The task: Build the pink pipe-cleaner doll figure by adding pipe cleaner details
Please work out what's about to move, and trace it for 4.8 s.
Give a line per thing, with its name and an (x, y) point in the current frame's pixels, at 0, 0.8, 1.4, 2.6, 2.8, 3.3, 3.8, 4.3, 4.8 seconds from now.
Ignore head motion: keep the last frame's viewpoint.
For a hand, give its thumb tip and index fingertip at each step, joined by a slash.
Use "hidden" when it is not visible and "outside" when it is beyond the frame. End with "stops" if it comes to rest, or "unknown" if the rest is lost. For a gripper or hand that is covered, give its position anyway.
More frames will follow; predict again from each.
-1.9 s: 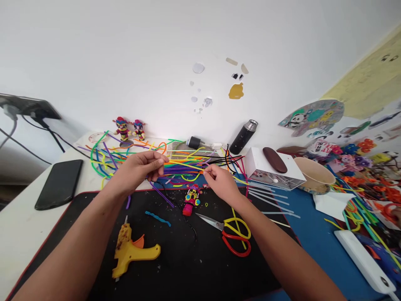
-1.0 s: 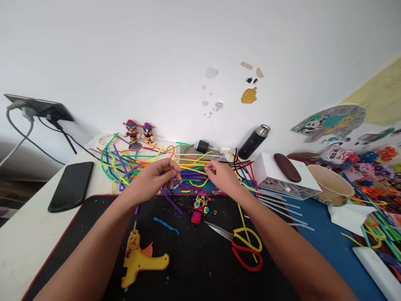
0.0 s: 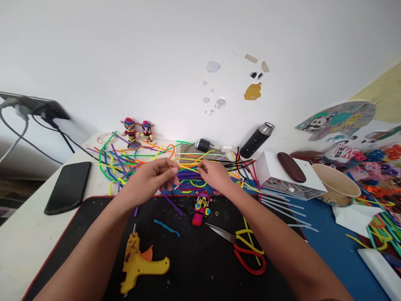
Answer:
green pipe cleaner: hidden hidden (203, 164) (137, 162) (131, 159) (150, 169) (145, 178) (147, 180) (140, 216)
left hand: (183, 168)/(179, 173) (178, 183)/(181, 168) (169, 181)/(175, 170) (202, 182)/(198, 183) (199, 178)/(197, 176) (206, 186)/(204, 184) (213, 193)/(209, 190) (209, 190)/(207, 187) (196, 180)/(203, 198)
right hand: (199, 169)/(199, 169) (197, 169)/(197, 171) (234, 162)/(234, 168) (217, 186)/(215, 190) (221, 181)/(213, 185) (219, 188)/(214, 193) (216, 190)/(212, 197) (217, 190)/(213, 196) (216, 193)/(215, 201)

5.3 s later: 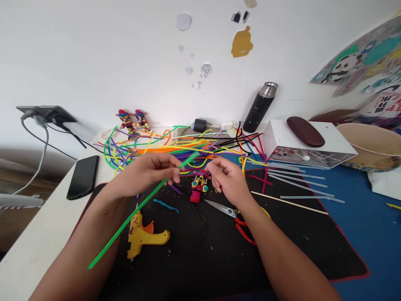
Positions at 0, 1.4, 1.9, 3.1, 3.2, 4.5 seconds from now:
green pipe cleaner: (145, 201) (133, 144) (149, 162) (171, 166) (171, 164) (190, 165)
pink lighter: (218, 166) (218, 166) (217, 170) (206, 167) (199, 168) (208, 182)
left hand: (184, 173)/(182, 174) (149, 118)/(148, 124) (169, 136)/(170, 138) (194, 151)/(190, 155) (194, 151)/(191, 152) (210, 176)/(198, 172)
right hand: (206, 163)/(208, 172) (159, 199)/(164, 203) (214, 174)/(213, 176) (206, 155)/(205, 161) (200, 156)/(199, 165) (205, 164)/(206, 177)

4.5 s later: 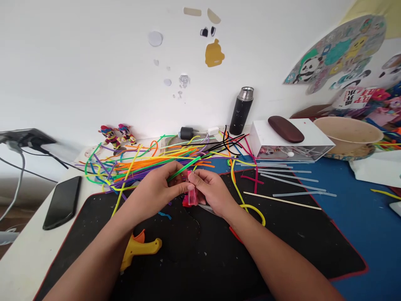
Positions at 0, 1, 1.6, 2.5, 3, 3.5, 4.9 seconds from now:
green pipe cleaner: (174, 176) (158, 171) (159, 169) (169, 176) (172, 176) (158, 175) (162, 171)
pink lighter: (192, 191) (199, 185) (197, 188) (185, 187) stops
left hand: (195, 184)/(184, 182) (165, 172)/(158, 177) (175, 167)/(175, 169) (185, 180)/(182, 190) (184, 180)/(179, 187) (176, 177)/(183, 174) (176, 172)/(173, 176)
right hand: (188, 172)/(193, 186) (197, 164)/(194, 180) (193, 167)/(189, 183) (181, 178)/(180, 192) (179, 183)/(183, 194) (181, 178)/(176, 190) (184, 179)/(186, 196)

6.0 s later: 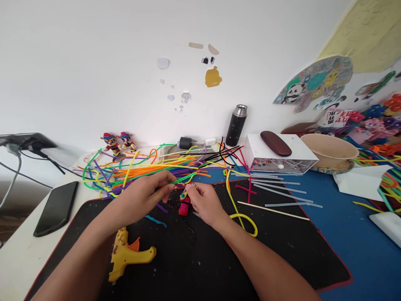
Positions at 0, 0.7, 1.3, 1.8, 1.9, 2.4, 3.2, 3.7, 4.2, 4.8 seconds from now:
left hand: (175, 184)/(173, 187) (178, 184)/(168, 197) (178, 184)/(170, 198) (178, 186)/(170, 194) (177, 186)/(169, 194) (176, 186)/(169, 191) (176, 187)/(170, 193) (179, 185)/(172, 198) stops

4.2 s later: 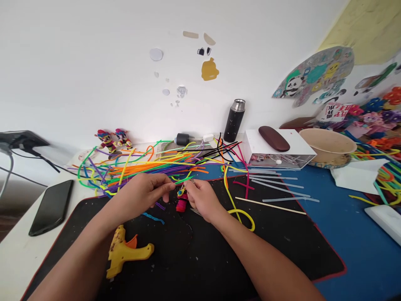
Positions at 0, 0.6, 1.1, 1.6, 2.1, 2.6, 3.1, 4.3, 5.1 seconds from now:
green pipe cleaner: (175, 183) (174, 182) (176, 182) (175, 183) (175, 183) (173, 182) (141, 195) (132, 204) (131, 203)
left hand: (177, 184)/(169, 197) (176, 183)/(166, 196) (176, 183)/(167, 197) (176, 185)/(167, 197) (174, 186)/(170, 193) (173, 180)/(167, 193) (172, 183)/(168, 189) stops

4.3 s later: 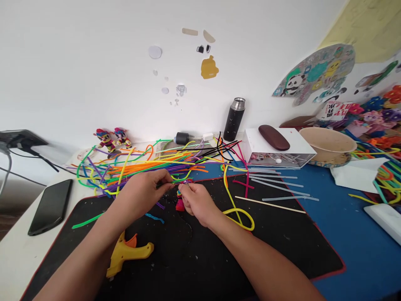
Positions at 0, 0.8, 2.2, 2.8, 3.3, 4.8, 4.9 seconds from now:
green pipe cleaner: (132, 203) (131, 202) (132, 202) (133, 202) (161, 186) (160, 189) (160, 189)
pink lighter: (185, 185) (186, 184) (187, 183) (187, 183) (187, 198) (188, 193) (188, 191)
left hand: (174, 183)/(170, 186) (173, 181)/(167, 186) (174, 182)/(168, 187) (174, 181)/(169, 186) (184, 193)/(187, 193) (182, 195)/(179, 199) (181, 194)/(179, 197)
right hand: (175, 183)/(189, 197) (179, 179)/(191, 193) (179, 181)/(190, 195) (180, 178)/(190, 196) (186, 177)/(177, 204) (181, 184)/(175, 211) (178, 185)/(180, 209)

